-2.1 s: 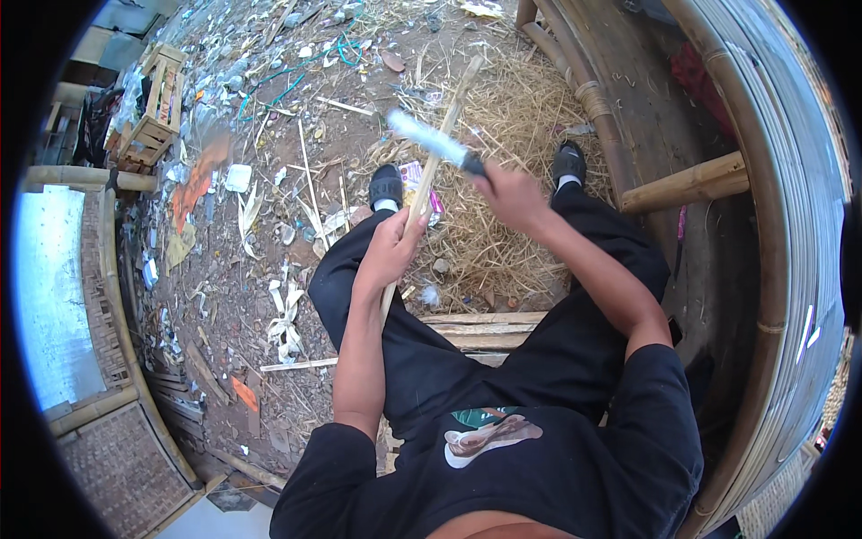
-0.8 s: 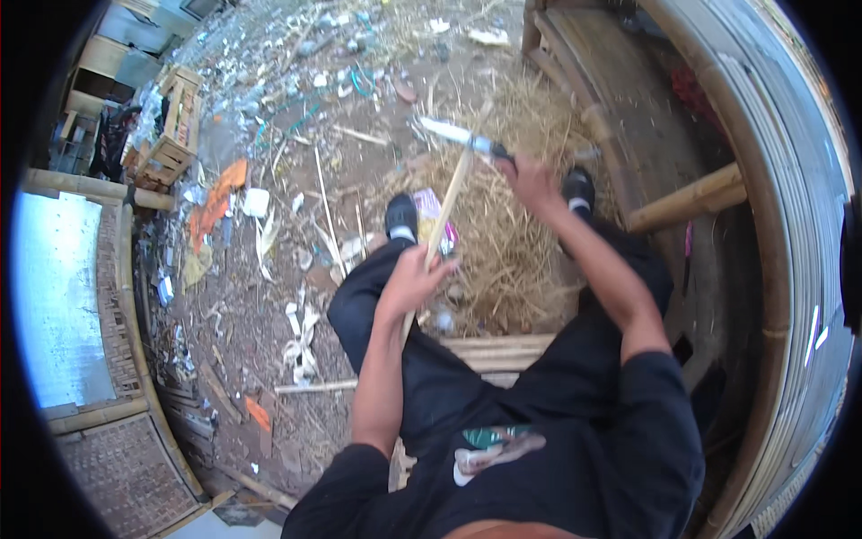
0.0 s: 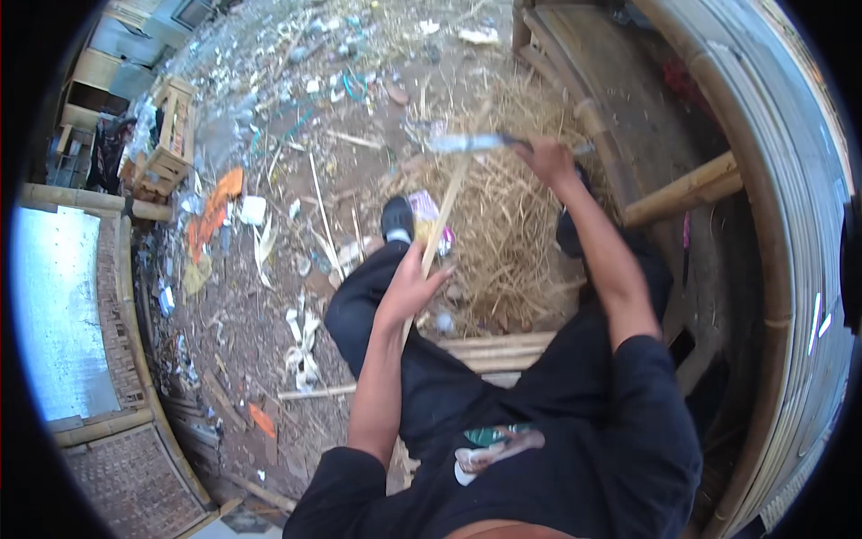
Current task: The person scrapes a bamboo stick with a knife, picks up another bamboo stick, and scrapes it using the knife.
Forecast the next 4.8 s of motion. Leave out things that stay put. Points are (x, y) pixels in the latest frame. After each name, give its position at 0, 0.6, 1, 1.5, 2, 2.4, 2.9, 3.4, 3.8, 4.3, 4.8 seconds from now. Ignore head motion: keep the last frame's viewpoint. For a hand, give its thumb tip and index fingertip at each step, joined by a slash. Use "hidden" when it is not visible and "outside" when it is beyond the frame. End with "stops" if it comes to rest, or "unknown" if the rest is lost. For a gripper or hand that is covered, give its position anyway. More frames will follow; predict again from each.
knife with black handle: (485, 141) (423, 185) (432, 201) (455, 136) (425, 193) (456, 127) (441, 153) (445, 129) (468, 134) stops
long thin bamboo stick: (430, 253) (409, 252) (410, 253) (416, 255) (413, 253) (412, 255) (414, 257) (408, 258) (422, 262) stops
left hand: (445, 271)/(433, 249) (437, 267)/(424, 252) (440, 266)/(426, 253) (446, 271)/(436, 262) (441, 266)/(436, 265) (439, 273)/(432, 263) (439, 267)/(433, 258) (434, 263)/(430, 259) (446, 275)/(443, 270) (444, 272)/(442, 267) (440, 266)/(443, 262)
right hand: (493, 164)/(509, 160) (456, 207)/(467, 197) (461, 220)/(477, 209) (482, 158)/(495, 162) (459, 206)/(473, 204) (483, 160)/(496, 157) (468, 171)/(484, 182) (473, 165)/(489, 162) (484, 146)/(503, 168) (486, 163)/(496, 166) (494, 161)/(499, 159)

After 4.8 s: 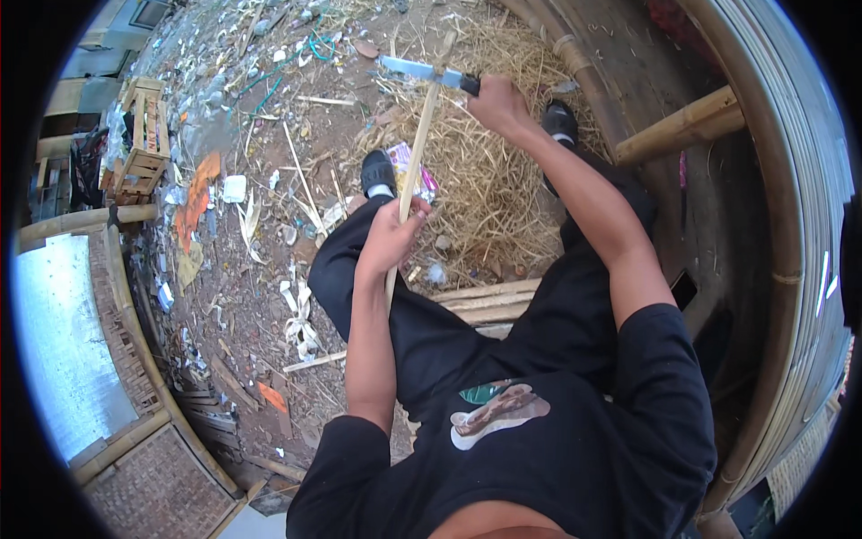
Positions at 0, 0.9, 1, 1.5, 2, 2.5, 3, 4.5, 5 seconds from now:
knife with black handle: (439, 74) (464, 113) (459, 127) (437, 180) (431, 170) (428, 180) (447, 292) (446, 182) (461, 162)
long thin bamboo stick: (404, 213) (408, 255) (401, 274) (374, 315) (379, 308) (431, 344) (443, 330) (432, 335) (444, 332)
left hand: (423, 215)/(427, 211) (423, 257)/(405, 263) (418, 266)/(401, 278) (393, 294)/(378, 308) (394, 293)/(384, 306) (433, 341)/(445, 346) (442, 337)/(446, 339) (435, 337)/(436, 341) (444, 336)/(444, 340)
right hand: (475, 101)/(480, 99) (482, 142)/(498, 130) (475, 157)/(491, 149) (446, 184)/(462, 202) (449, 192)/(467, 181) (470, 208)/(488, 198) (484, 287)/(498, 266) (483, 203)/(509, 210) (494, 192)/(522, 187)

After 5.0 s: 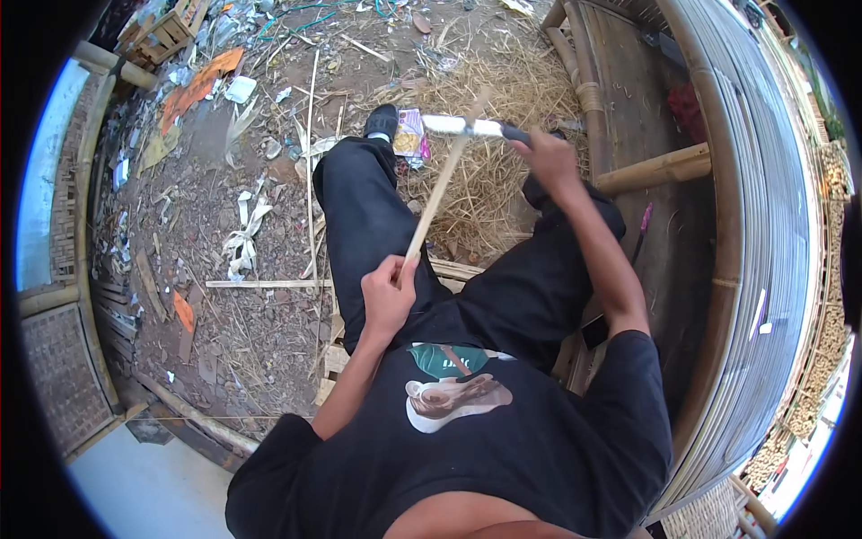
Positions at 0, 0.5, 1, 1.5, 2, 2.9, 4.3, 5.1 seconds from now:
knife with black handle: (482, 128) (435, 219) (455, 191) (454, 149) (396, 157) (400, 89) (427, 116) (445, 88)
long thin bamboo stick: (411, 259) (408, 257) (402, 265) (402, 255) (364, 214) (247, 59) (344, 59) (357, 54)
left hand: (410, 261)/(406, 267) (410, 262)/(406, 269) (408, 264)/(403, 271) (399, 259)/(396, 267) (376, 209)/(363, 215) (297, 47)/(273, 53) (349, 40)/(365, 67) (356, 37)/(376, 58)
right hand: (498, 161)/(520, 168) (482, 200)/(505, 193) (462, 205)/(481, 210) (474, 163)/(484, 200) (426, 179)/(428, 161) (416, 117)/(425, 123) (429, 138)/(436, 140) (428, 111)/(429, 118)

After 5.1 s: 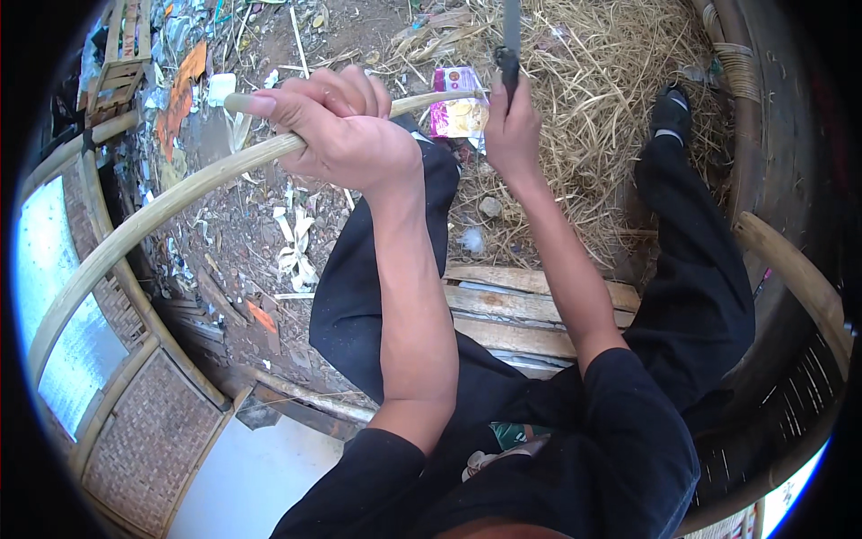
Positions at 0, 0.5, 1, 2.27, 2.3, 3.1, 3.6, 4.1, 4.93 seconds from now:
knife with black handle: (510, 40) (498, 54) (487, 107) (500, 131) (499, 127) (500, 123) (596, 27) (501, 123) outside
long thin bamboo stick: (276, 147) (277, 139) (278, 131) (297, 147) (291, 138) (296, 119) (275, 141) (294, 123) (264, 138)
left hand: (244, 110)/(332, 111) (249, 97)/(341, 113) (265, 85)/(357, 113) (284, 87)/(370, 116) (278, 89)/(365, 117) (278, 81)/(368, 110) (252, 106)/(344, 122) (279, 89)/(355, 109) (247, 108)/(332, 115)
right hand: (491, 92)/(493, 94) (490, 90)/(489, 101) (492, 121)/(490, 138) (501, 144)/(508, 141) (498, 142)/(505, 140) (494, 142)/(497, 149) (568, 58)/(562, 48) (497, 150)/(498, 160) outside

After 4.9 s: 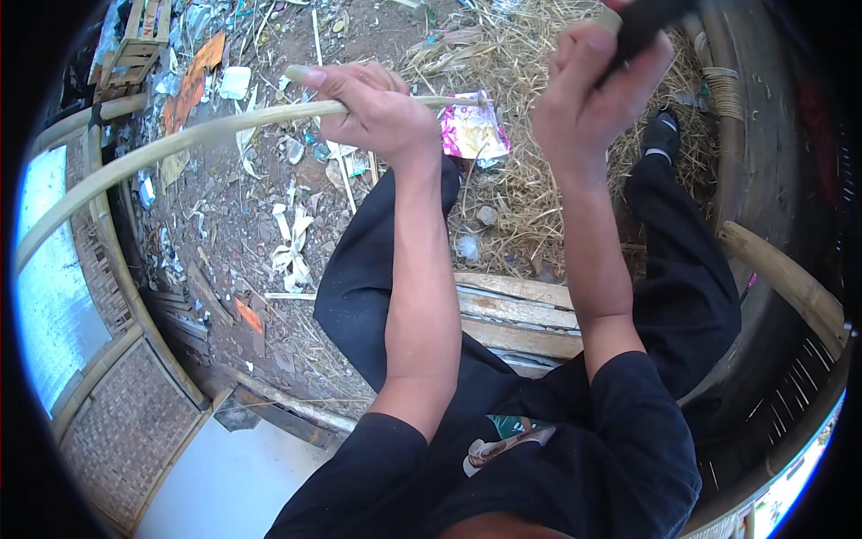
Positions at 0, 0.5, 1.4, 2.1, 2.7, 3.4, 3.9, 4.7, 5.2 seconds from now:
knife with black handle: (644, 20) (488, 132) (524, 27) (518, 157) outside (477, 123) (498, 58) (482, 121) (504, 142)
long thin bamboo stick: (307, 109) (328, 101) (313, 103) (315, 99) (309, 97) (322, 113) (322, 100) (333, 81) (340, 63)
left hand: (298, 79)/(368, 100) (325, 64)/(383, 96) (328, 65)/(384, 99) (313, 69)/(376, 98) (321, 68)/(375, 96) (346, 59)/(398, 88) (328, 59)/(387, 97) (341, 38)/(390, 78) (331, 42)/(378, 79)
right hand: (579, 22)/(586, 5) (490, 154)/(500, 152) (526, 66)/(527, 68) (511, 184)/(512, 193) outside (485, 143)/(487, 154) (507, 96)/(506, 106) (485, 145)/(486, 159) (493, 155)/(503, 149)

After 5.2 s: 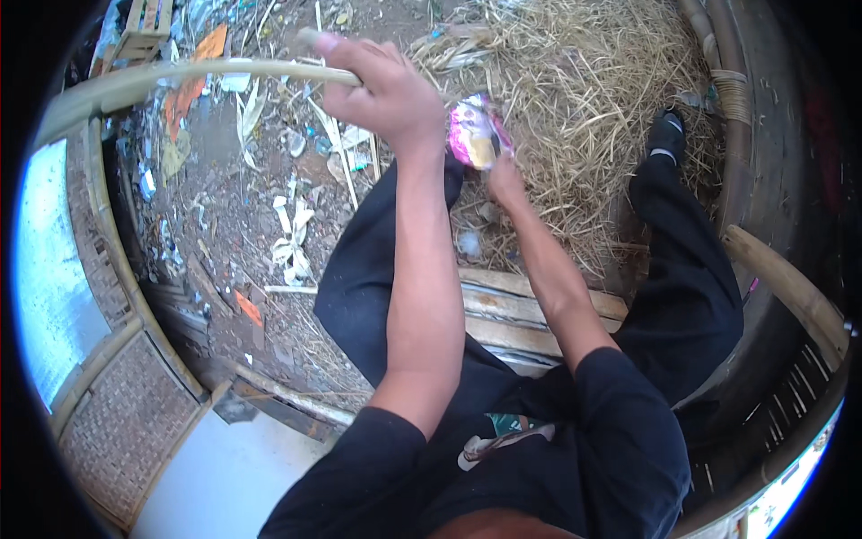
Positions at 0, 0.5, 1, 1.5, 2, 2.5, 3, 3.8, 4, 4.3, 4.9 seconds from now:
knife with black handle: (494, 140) (480, 134) (470, 116) (607, 7) (481, 140) (474, 115) (483, 39) (486, 122) (488, 127) (488, 105) (485, 135)
long thin bamboo stick: (321, 73) (308, 99) (324, 108) (313, 109) (316, 117) (300, 120) (317, 94) (333, 24) (359, 23) (366, 14) (338, 31)
left hand: (310, 53)/(359, 87) (315, 59)/(370, 98) (341, 64)/(388, 105) (329, 69)/(379, 107) (327, 75)/(379, 109) (303, 66)/(364, 92) (325, 50)/(376, 84) outside/(369, 12) outside/(378, 6) outside/(399, 19) outside/(391, 15)
right hand: (484, 153)/(494, 147) (481, 161)/(488, 168) (464, 130)/(467, 141) (530, 50)/(528, 38) (482, 160)/(488, 168) (485, 130)/(488, 145) (478, 74)/(486, 76) (489, 143)/(494, 138) (489, 141)/(493, 157) (486, 120)/(495, 131) (489, 148)/(495, 147)

